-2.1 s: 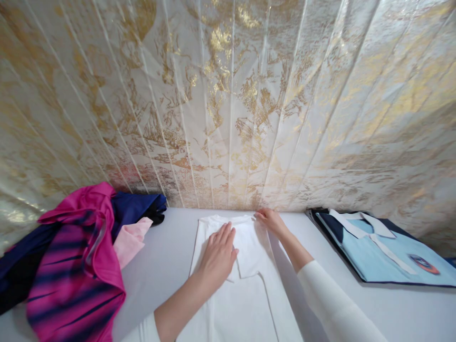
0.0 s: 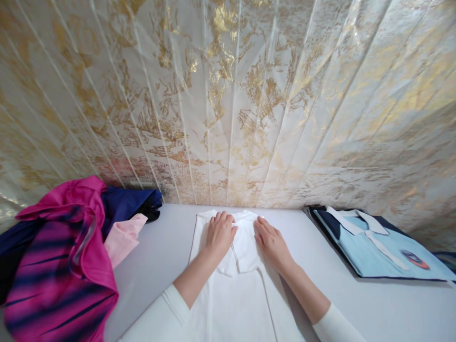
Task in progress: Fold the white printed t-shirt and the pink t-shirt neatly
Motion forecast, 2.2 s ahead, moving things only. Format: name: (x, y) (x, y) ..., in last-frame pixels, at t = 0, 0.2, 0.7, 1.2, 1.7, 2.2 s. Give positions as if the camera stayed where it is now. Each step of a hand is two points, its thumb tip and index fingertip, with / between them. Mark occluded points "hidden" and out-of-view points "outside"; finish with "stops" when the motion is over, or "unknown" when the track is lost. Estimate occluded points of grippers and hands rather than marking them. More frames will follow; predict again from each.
left hand: (233, 226)/(234, 225) (235, 222)/(236, 221) (229, 226)/(233, 214) (229, 227)/(237, 218) (228, 227)/(232, 215) (214, 248)/(212, 230)
right hand: (259, 234)/(254, 223) (255, 235)/(255, 220) (252, 236)/(252, 221) (254, 235)/(255, 222) (246, 240)/(251, 224) (249, 260)/(251, 238)

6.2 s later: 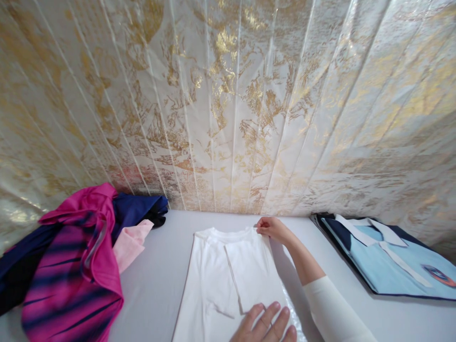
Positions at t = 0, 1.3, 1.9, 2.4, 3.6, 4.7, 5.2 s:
left hand: (288, 341)/(291, 327) (230, 261)/(233, 247) (230, 241)/(231, 239) (229, 244)/(235, 235) (204, 254)/(206, 237) (201, 230)/(205, 227) (228, 275)/(226, 250)
right hand: (258, 231)/(258, 231) (262, 237)/(263, 238) (262, 234)/(266, 238) (263, 233)/(264, 234) (224, 248)/(213, 244) (223, 250)/(213, 242) (241, 237)/(229, 236)

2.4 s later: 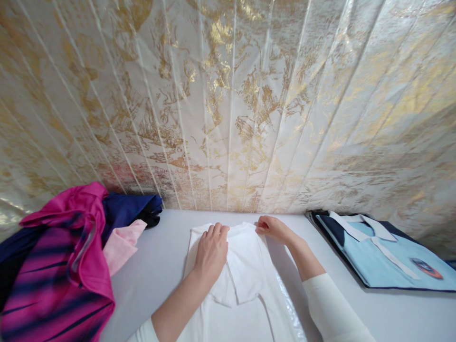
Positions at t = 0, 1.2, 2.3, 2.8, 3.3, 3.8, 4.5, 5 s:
white printed t-shirt: (235, 287) (223, 285) (227, 289) (232, 287) (234, 290) stops
left hand: (225, 243)/(231, 234) (200, 254)/(201, 236) (196, 229)/(201, 226) (224, 275)/(222, 249) (225, 277)/(227, 257) (231, 272)/(228, 277) (234, 268)/(241, 258) (234, 267)/(240, 253)
right hand: (259, 231)/(260, 232) (220, 248)/(209, 244) (219, 250)/(209, 241) (237, 236)/(225, 235) (234, 232)/(229, 235) (264, 224)/(255, 223) (269, 228)/(261, 230) (258, 229)/(261, 233)

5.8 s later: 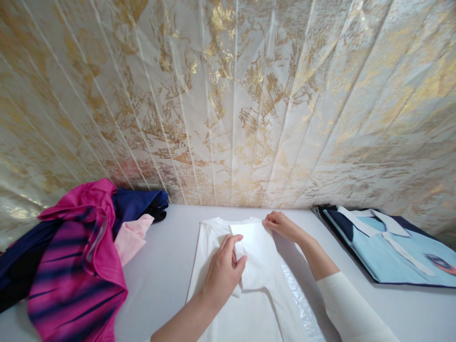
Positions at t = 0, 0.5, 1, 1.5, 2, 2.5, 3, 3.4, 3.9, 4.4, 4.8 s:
white printed t-shirt: (242, 283) (242, 283) (241, 282) (235, 282) (231, 281) (237, 286) stops
left hand: (239, 258)/(243, 240) (235, 261)/(242, 240) (234, 260)/(241, 242) (214, 242)/(221, 229) (205, 221)/(208, 225) (219, 244)/(227, 233) (213, 287)/(217, 288) (206, 286)/(215, 293) (229, 291)/(234, 262) (262, 275)/(260, 248) (237, 248)/(235, 228)
right hand: (263, 221)/(267, 228) (262, 222)/(266, 226) (264, 219)/(260, 217) (244, 249)/(238, 231) (231, 273)/(225, 247) (230, 272)/(227, 241) (234, 269)/(225, 246) (230, 275)/(224, 247) (247, 248)/(240, 228) (276, 230)/(267, 215) (253, 243)/(251, 225)

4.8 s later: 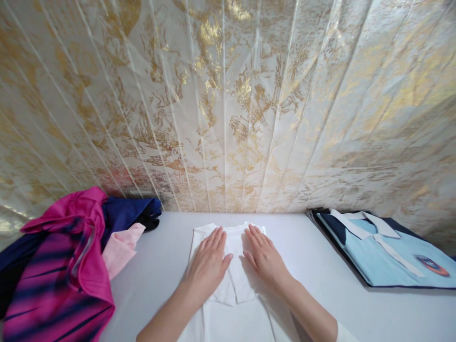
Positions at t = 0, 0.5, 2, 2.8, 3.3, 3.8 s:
left hand: (232, 255)/(230, 235) (227, 245)/(222, 225) outside unknown
right hand: (248, 249)/(246, 231) (243, 246)/(248, 228) (249, 245)/(249, 227) (260, 305)/(257, 268) (253, 280)/(253, 252) (218, 336)/(209, 290)

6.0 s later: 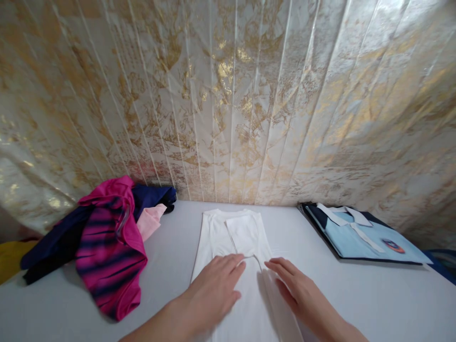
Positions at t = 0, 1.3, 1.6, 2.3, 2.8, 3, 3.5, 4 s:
white printed t-shirt: (239, 274) hidden (242, 311) (234, 248) (235, 234) (234, 235) (237, 261) (239, 267)

